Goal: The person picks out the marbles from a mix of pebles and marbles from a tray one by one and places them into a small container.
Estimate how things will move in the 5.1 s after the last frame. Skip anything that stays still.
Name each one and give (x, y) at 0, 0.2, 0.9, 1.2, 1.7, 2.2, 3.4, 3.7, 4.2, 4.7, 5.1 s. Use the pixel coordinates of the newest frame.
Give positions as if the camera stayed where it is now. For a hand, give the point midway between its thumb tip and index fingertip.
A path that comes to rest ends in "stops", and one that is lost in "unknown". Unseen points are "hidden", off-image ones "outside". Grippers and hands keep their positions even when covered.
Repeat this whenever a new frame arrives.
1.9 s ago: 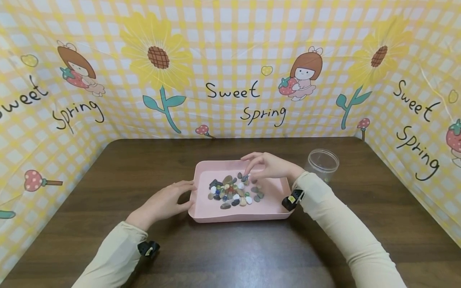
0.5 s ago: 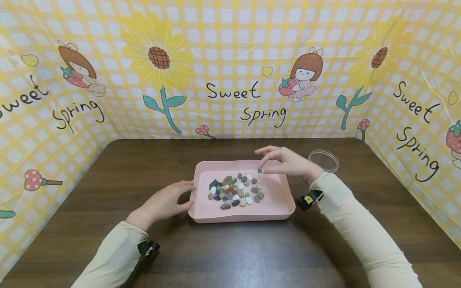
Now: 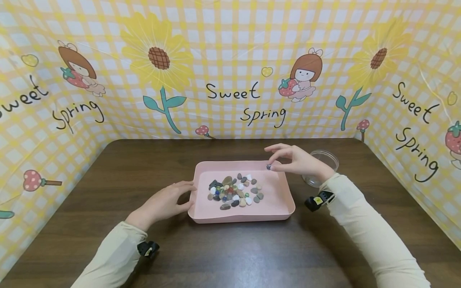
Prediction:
blue glass marble: (269, 167) (272, 167) (288, 163) (294, 159) (306, 155) (313, 153) (321, 154) (322, 155) (324, 155) hidden hidden
right hand: (262, 166) (265, 167) (280, 163) (287, 159) (299, 155) (307, 153) (314, 153) (315, 154) (317, 154) (317, 148) (300, 144)

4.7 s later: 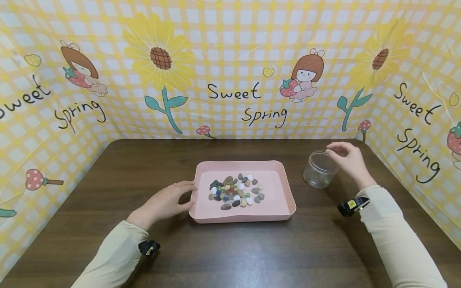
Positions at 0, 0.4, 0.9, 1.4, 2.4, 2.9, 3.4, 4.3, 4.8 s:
right hand: (318, 149) (302, 144) (277, 150) (260, 158) (242, 173) (241, 179) (241, 188) (241, 193) (241, 193)

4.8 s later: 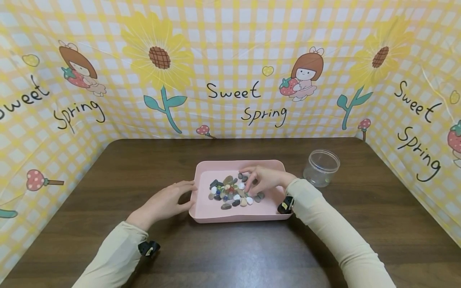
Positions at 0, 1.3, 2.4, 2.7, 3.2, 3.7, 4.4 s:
green glass marble: (248, 194) (247, 180) (255, 176) (257, 175) (263, 172) (273, 169) (286, 163)
right hand: (241, 193) (241, 180) (248, 176) (250, 175) (256, 173) (266, 170) (279, 164)

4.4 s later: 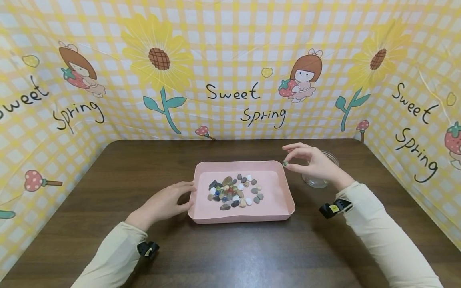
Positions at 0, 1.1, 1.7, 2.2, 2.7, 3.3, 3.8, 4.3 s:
green glass marble: (285, 164) (307, 156) (318, 151) (323, 150) (322, 152) (323, 154) (323, 154) hidden
right hand: (278, 165) (300, 156) (312, 150) (316, 151) (314, 152) (315, 152) (315, 153) (314, 149)

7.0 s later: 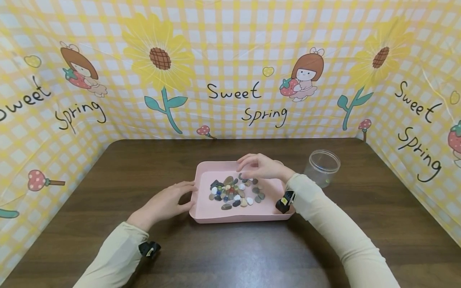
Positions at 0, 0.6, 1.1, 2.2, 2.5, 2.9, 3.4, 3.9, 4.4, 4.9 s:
pale clear glass marble: (236, 187) (236, 187) (236, 187) (236, 185) (236, 181) (239, 177) (242, 175) (247, 173) (252, 171) (259, 170)
right hand: (233, 173) (230, 182) (230, 185) (229, 183) (230, 180) (232, 177) (236, 174) (241, 172) (246, 171) (253, 170)

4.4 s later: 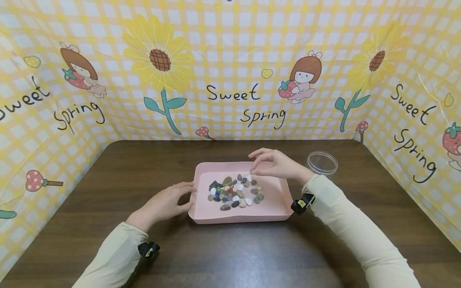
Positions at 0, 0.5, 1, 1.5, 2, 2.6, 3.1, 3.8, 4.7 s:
pale clear glass marble: (251, 172) (258, 171) (267, 169) (277, 167) (292, 163) (309, 159) (320, 157) (323, 156) (326, 155)
right hand: (245, 171) (252, 171) (260, 170) (270, 167) (285, 163) (302, 159) (314, 156) (316, 156) (318, 153)

